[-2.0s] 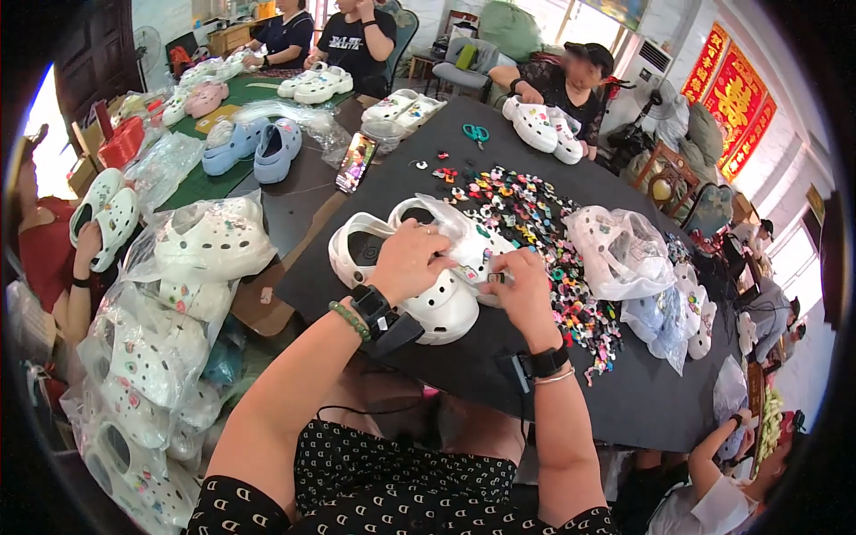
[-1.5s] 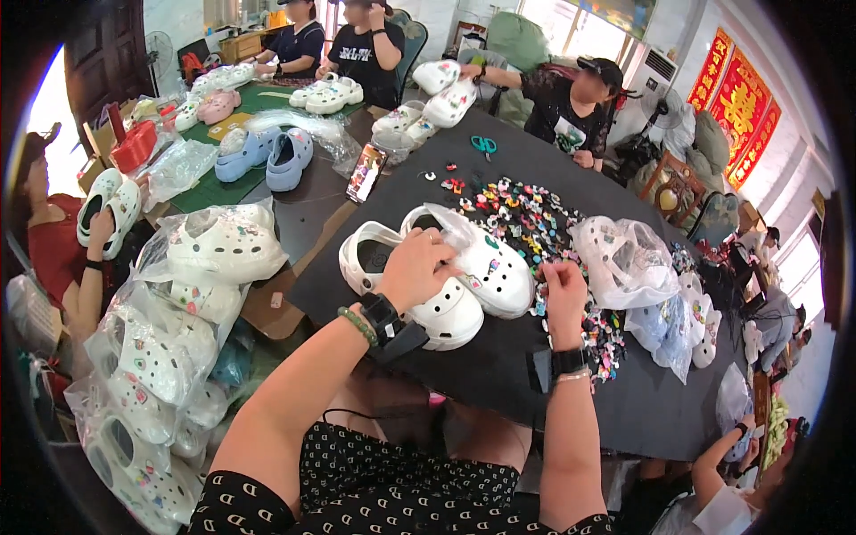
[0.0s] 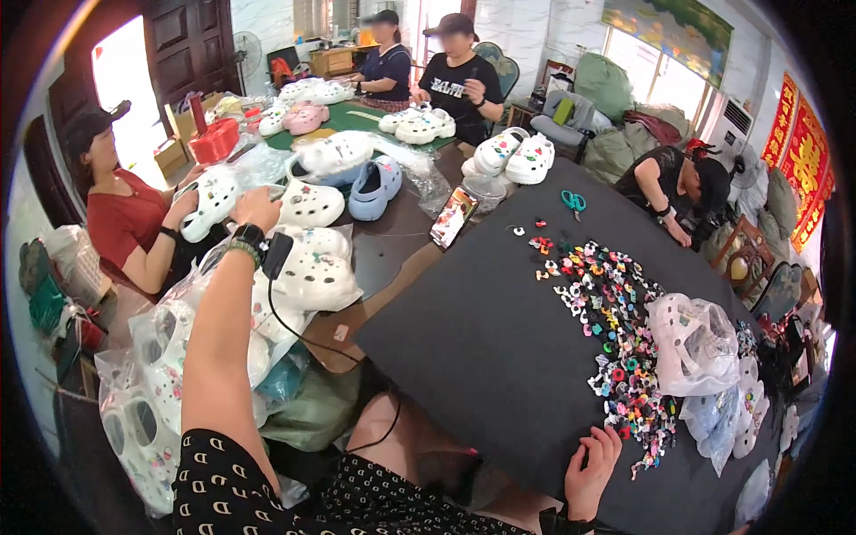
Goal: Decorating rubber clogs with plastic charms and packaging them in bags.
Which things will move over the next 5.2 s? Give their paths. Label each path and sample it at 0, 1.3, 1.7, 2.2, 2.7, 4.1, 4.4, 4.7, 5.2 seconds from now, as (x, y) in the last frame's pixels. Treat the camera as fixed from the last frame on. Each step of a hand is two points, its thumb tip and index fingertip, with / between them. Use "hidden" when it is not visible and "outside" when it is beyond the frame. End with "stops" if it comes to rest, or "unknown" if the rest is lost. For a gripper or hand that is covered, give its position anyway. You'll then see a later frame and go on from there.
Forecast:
bagged pair of white clogs: (310, 270) (549, 370) (542, 375) (512, 374) (533, 386) (739, 425) (741, 431) (743, 437) (746, 450)
bagged pair of white clogs: (181, 341) (181, 341) (181, 341) (181, 341) (181, 341) (181, 341) (181, 341) (199, 351) (208, 349)
left hand: (281, 202)/(267, 190) (499, 306)/(498, 297) (453, 345)/(460, 343) (472, 371)/(489, 354) (471, 446)/(494, 420) (376, 427)/(386, 416) (216, 364)/(207, 339) (147, 324)/(121, 319) (148, 315)/(142, 324)
right hand: (584, 449)/(585, 443) (577, 448)/(584, 439) (580, 445)/(584, 439) (591, 444)/(593, 437) (514, 469)/(557, 423) (682, 426)/(690, 417) (703, 431)/(725, 417) unknown

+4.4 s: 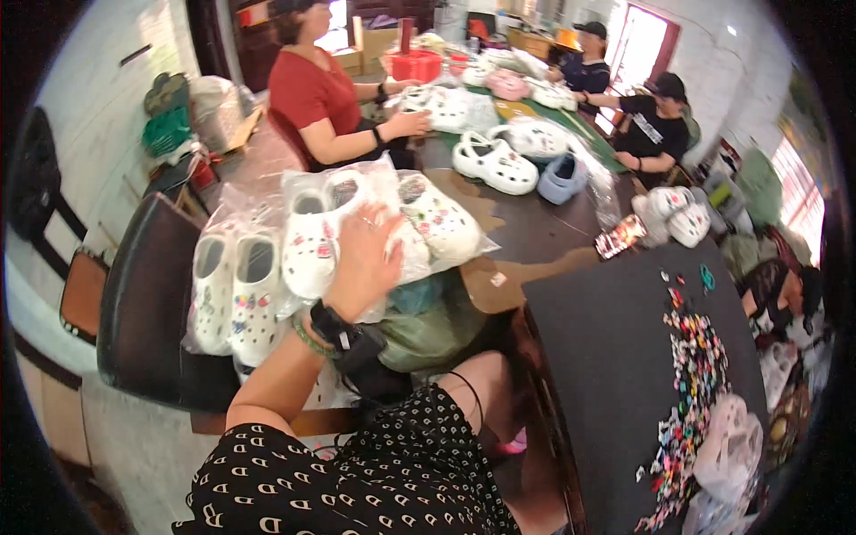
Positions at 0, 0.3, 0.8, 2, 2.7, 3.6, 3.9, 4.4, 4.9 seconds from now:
bagged pair of white clogs: (328, 230) (346, 231) (353, 234) (670, 516) hidden hidden hidden hidden hidden
bagged pair of white clogs: (435, 225) (435, 225) (435, 225) (435, 225) (435, 225) (424, 230) (427, 225) (514, 349) (552, 433)
left hand: (396, 245)/(403, 218) (316, 181)/(283, 166) (315, 176)/(301, 181) (622, 420)/(647, 408) (557, 347)/(558, 347) (402, 207)/(379, 197) (389, 204)/(385, 207) (481, 283)/(495, 292) (547, 447)/(573, 462)

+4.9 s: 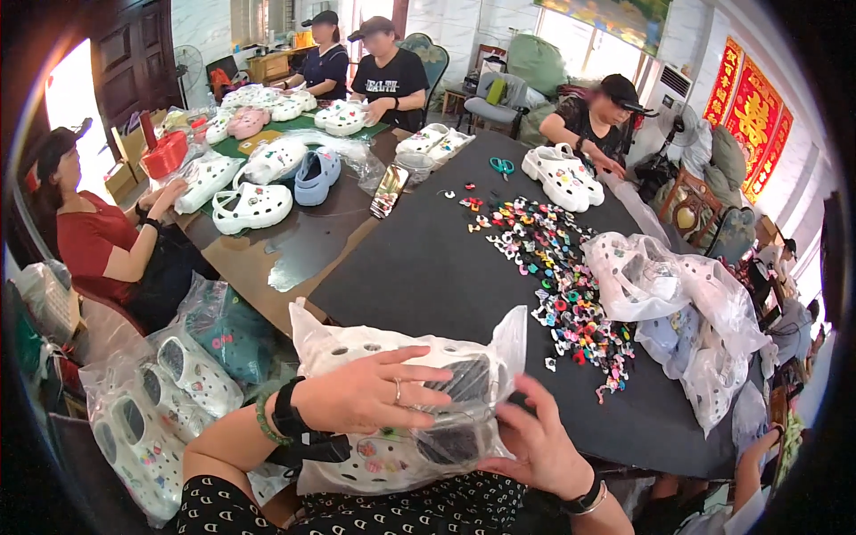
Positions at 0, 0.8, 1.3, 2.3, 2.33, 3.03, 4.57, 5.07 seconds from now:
bagged pair of white clogs: (401, 408) (492, 424) (733, 384) hidden hidden (705, 395) (710, 409) (710, 409)
pair of white clogs with charms: (140, 455) (140, 455) (140, 455) (140, 455) (130, 459) (159, 460) (496, 335) (470, 342)
clear plastic bag: (136, 447) (136, 447) (136, 447) (136, 447) (126, 451) (150, 448) (525, 338) (492, 376)
left hand: (400, 424)/(430, 423) (432, 400)/(472, 391) (420, 390)/(440, 377) (132, 362)/(104, 353) (128, 365)/(99, 357) (103, 396)/(92, 396) (487, 338)/(522, 333) (463, 393)/(476, 345)
right hand: (487, 470)/(494, 414) (564, 448)/(574, 454) (752, 460)/(754, 460) (635, 278)/(640, 276) (636, 279)/(641, 277) (706, 402)/(718, 398) (532, 408)/(540, 387) (567, 424)/(568, 406)

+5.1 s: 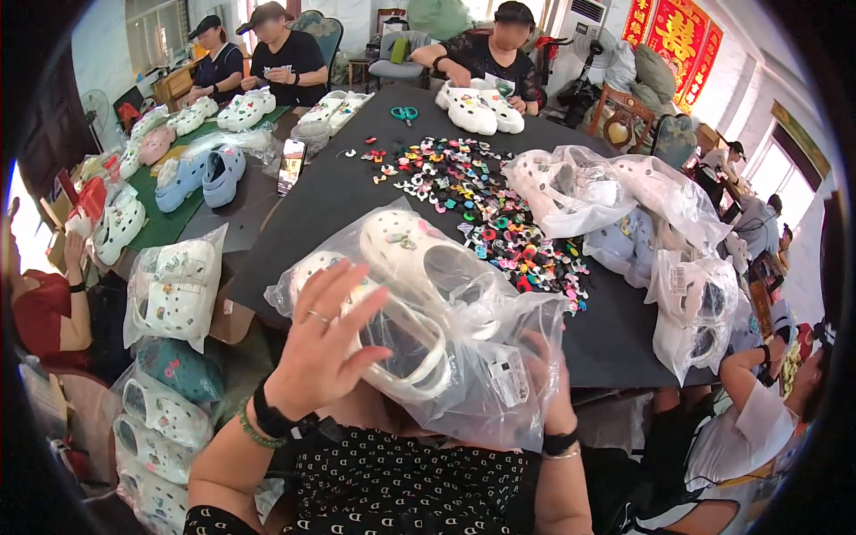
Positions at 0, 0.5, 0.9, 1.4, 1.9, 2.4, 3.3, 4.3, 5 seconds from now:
pair of white clogs with charms: (401, 297) (397, 298) (394, 298) (396, 297) (393, 298) (395, 298) (389, 297) (407, 379) (409, 399)
clear plastic bag: (435, 328) (437, 320) (435, 315) (433, 312) (435, 315) (439, 310) (433, 311) (449, 367) (317, 346)
left hand: (387, 353)/(383, 295) (344, 345)/(328, 305) (347, 358)/(329, 318) (354, 357)/(334, 317) (350, 358)/(334, 318) (349, 358)/(333, 320) (345, 362)/(329, 322) (318, 362)/(328, 346) (169, 325)/(170, 323)
right hand: (533, 362)/(528, 342) (514, 356)/(505, 332) (499, 357)/(479, 338) (485, 359)/(476, 338) (510, 330)/(487, 306) (499, 317)/(485, 298) (464, 329)/(456, 316) (494, 420)/(480, 402) (501, 433)/(509, 410)

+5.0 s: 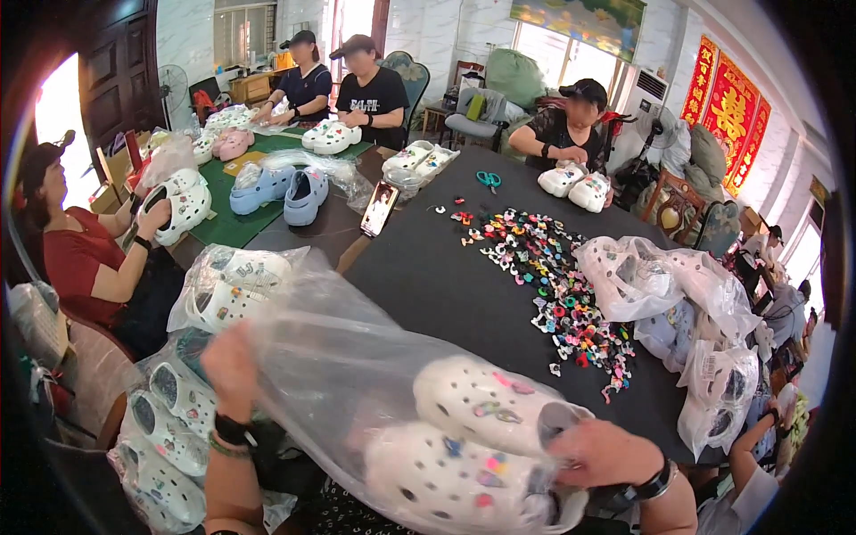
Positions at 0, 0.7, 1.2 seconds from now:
pair of white clogs with charms: (475, 444) (494, 317) (489, 325)
clear plastic bag: (368, 381) (265, 398) (299, 444)
left hand: (236, 329)/(235, 326) (128, 375)/(117, 353) (195, 431)/(187, 392)
right hand: (551, 480)/(560, 463) (524, 341)/(544, 339) (378, 474)/(403, 353)

